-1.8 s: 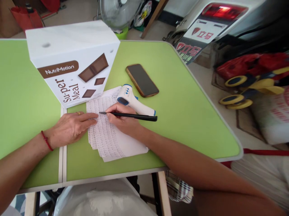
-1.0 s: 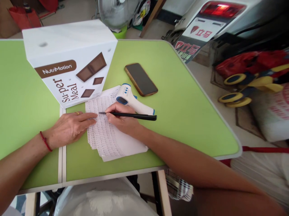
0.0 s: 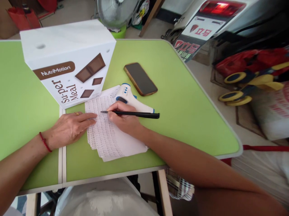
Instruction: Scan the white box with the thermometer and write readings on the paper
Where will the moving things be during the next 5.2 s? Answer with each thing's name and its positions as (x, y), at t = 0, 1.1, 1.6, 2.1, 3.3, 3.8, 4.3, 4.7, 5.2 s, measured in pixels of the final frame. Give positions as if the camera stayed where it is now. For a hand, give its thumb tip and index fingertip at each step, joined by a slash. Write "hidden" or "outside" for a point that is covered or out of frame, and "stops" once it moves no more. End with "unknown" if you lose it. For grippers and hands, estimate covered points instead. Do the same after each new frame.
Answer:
white NutriMotion box: (71, 65) (71, 65) (71, 65) (71, 65) (71, 65) (71, 65) (69, 71) (71, 73) (80, 84)
white and blue infrared thermometer: (131, 100) (131, 100) (131, 100) (131, 100) (131, 100) (131, 100) (126, 96) (126, 88) (108, 122)
black pen: (131, 114) (128, 115) (130, 114) (130, 116) (132, 115) (122, 125) (122, 129) stops
left hand: (87, 124)/(94, 122) (87, 124)/(95, 123) (86, 124)/(95, 122) (86, 124)/(95, 122) (86, 124)/(94, 122) (84, 123)/(93, 120) (72, 100)/(41, 66) (70, 100)/(55, 84) (75, 104)/(66, 93)
right hand: (110, 113)/(109, 114) (108, 115)/(106, 117) (108, 114)/(108, 116) (108, 115)/(108, 117) (110, 114)/(111, 116) (110, 114)/(103, 114) (125, 104)/(128, 94) (124, 100)/(126, 90) (97, 136)/(99, 129)

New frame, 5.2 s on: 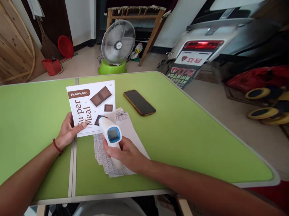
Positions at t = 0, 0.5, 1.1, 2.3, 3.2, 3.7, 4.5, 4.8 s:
white NutriMotion box: (92, 108) (92, 107) (92, 107) (93, 108) (83, 100) (76, 98) (76, 94) (76, 94)
white and blue infrared thermometer: (112, 136) (111, 136) (110, 136) (110, 139) (119, 122) (129, 116) (132, 118) (132, 118)
black pen: (123, 143) (123, 143) (123, 143) (123, 143) (123, 143) (123, 143) (125, 142) (118, 136)
left hand: (87, 123)/(81, 114) (88, 124)/(83, 115) (89, 126)/(84, 115) (90, 128)/(84, 116) (85, 123)/(76, 107) (80, 118)/(70, 104) (82, 126)/(61, 116) (101, 145)/(104, 136)
right hand: (104, 150)/(107, 145) (102, 150)/(104, 145) (102, 150)/(106, 149) (102, 152)/(107, 152) (118, 135)/(116, 125) (132, 123)/(129, 117) (118, 135)/(113, 130) (121, 130)/(113, 125)

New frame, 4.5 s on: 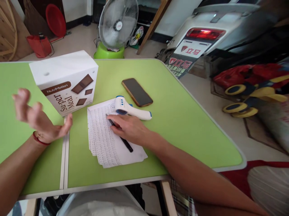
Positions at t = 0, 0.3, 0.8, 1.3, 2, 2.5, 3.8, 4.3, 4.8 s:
black pen: (121, 134) (116, 129) (132, 120) (129, 122) (127, 123) (128, 123) stops
left hand: (74, 117)/(46, 105) (95, 136)/(98, 127) (97, 142)/(100, 131) (96, 142)/(100, 129) (97, 143)/(100, 129) (98, 148)/(100, 129) (97, 147)/(100, 129) unknown
right hand: (112, 125)/(107, 121) (116, 121)/(107, 116) (115, 113)/(112, 118) (109, 122)/(110, 124) stops

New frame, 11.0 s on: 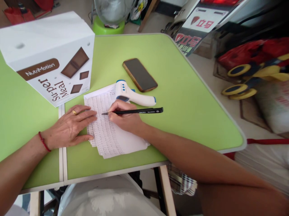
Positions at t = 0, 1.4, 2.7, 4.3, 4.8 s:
white NutriMotion box: (52, 59) (52, 59) (52, 59) (52, 59) (54, 70)
white and blue infrared thermometer: (131, 95) (131, 95) (131, 95) (131, 95) (124, 92)
black pen: (133, 112) (131, 113) (133, 111) (117, 122) (117, 122)
left hand: (94, 137)/(97, 119) (95, 137)/(97, 119) (94, 138)/(98, 119) (61, 96)/outside (64, 95)/(42, 81)
right hand: (110, 114)/(112, 116) (108, 116)/(110, 117) (110, 114)/(113, 116) (121, 106)/(111, 102) (127, 100)/(126, 91)

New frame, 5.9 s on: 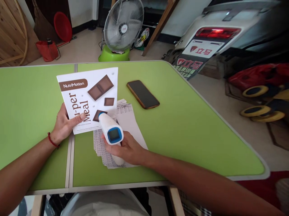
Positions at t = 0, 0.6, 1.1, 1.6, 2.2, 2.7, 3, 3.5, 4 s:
white NutriMotion box: (89, 100) (90, 100) (91, 100) (91, 100) (87, 97) (74, 87) (70, 86) (62, 84) (59, 84)
white and blue infrared thermometer: (112, 132) (113, 132) (114, 132) (113, 133) (113, 132) (125, 110) (127, 108) (127, 107) (130, 103)
black pen: (123, 134) (123, 134) (123, 134) (123, 134) (123, 134) (123, 134) (123, 134) (123, 134) (128, 127)
left hand: (86, 115)/(78, 104) (88, 116)/(79, 105) (88, 116)/(79, 106) (89, 117)/(78, 104) (85, 116)/(75, 100) (78, 108)/(64, 93) (76, 106)/(62, 92) (67, 101)/(51, 92) (79, 117)/(68, 93)
right hand: (105, 149)/(108, 145) (104, 149)/(107, 145) (105, 149)/(108, 146) (104, 149)/(107, 147) (106, 149)/(107, 141) (123, 120)/(122, 114) (128, 115)/(128, 107) (128, 116)/(126, 110) (126, 116)/(118, 112)

